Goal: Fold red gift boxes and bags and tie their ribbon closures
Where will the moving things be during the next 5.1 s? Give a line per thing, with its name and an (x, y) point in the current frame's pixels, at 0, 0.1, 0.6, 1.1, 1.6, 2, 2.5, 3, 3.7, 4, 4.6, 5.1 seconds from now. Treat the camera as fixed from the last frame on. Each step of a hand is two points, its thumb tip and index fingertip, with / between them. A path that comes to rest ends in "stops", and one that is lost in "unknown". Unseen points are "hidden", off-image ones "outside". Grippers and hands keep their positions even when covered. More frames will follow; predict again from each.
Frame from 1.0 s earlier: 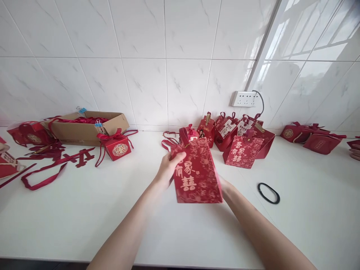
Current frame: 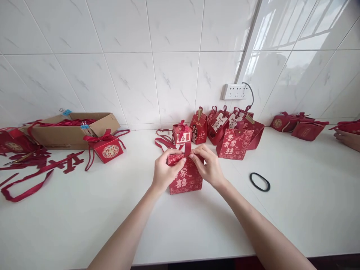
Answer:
left hand: (185, 158)/(181, 155) (184, 158)/(181, 155) (183, 156)/(181, 156) (184, 158)/(181, 157) (185, 159)/(182, 159) (186, 158)/(183, 159) (185, 158)/(182, 158) (185, 158)/(182, 159) (187, 159)/(186, 161) (187, 159)/(185, 161) (187, 158)/(183, 162) (187, 156)/(185, 159)

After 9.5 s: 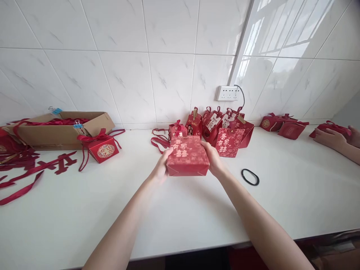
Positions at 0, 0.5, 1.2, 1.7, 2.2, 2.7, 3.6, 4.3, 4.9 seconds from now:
red floral gift bag with gold characters and ribbon loop: (188, 157) (183, 169) (186, 176) stops
left hand: (173, 146)/(181, 150) (181, 155)/(178, 155) (184, 159)/(184, 160) stops
right hand: (200, 143)/(195, 148) (189, 156)/(189, 148) (188, 154)/(189, 159) (187, 154)/(187, 158) (189, 157)/(188, 159) stops

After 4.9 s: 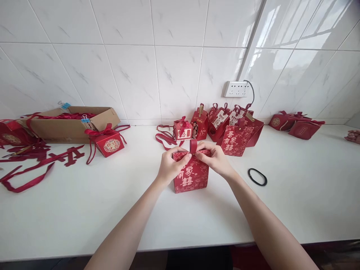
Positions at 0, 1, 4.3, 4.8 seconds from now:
red floral gift bag with gold characters and ribbon loop: (191, 173) (262, 231) hidden hidden
right hand: (195, 153)/(194, 155) (297, 194)/(278, 197) unknown

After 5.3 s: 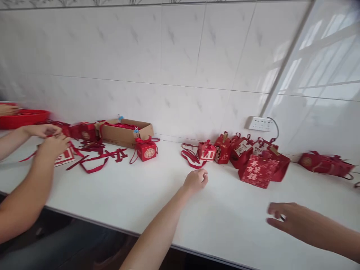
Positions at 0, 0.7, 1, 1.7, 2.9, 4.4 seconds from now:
red gift box with gold emblem and ribbon bow: (147, 150) (148, 148) (148, 146) (211, 172) (207, 169) (211, 171)
left hand: (204, 175)/(207, 174) (160, 149)/(143, 143) (156, 147)/(140, 146) (204, 178)/(203, 158) (204, 167)/(196, 153) (200, 163)/(197, 166)
right hand: (255, 211)/(258, 214) (206, 176)/(205, 180) (207, 176)/(205, 180) (229, 163)/(217, 166) (215, 177)/(215, 170) (224, 162)/(226, 171)

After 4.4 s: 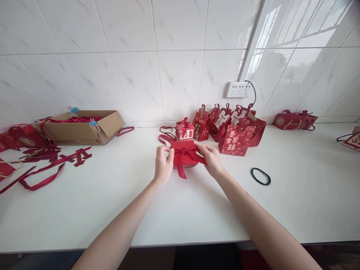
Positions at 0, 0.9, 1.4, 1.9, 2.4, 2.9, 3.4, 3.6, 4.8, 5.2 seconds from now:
left hand: (172, 149)/(170, 153) (179, 151)/(169, 146) unknown
right hand: (197, 143)/(201, 152) (196, 145)/(197, 152) (204, 141)/(203, 146) (173, 176)/(179, 185) (171, 173)/(176, 185) (172, 181)/(178, 191) (176, 185)/(182, 196) (177, 188)/(183, 197) (192, 152)/(204, 163) (195, 149)/(200, 156)

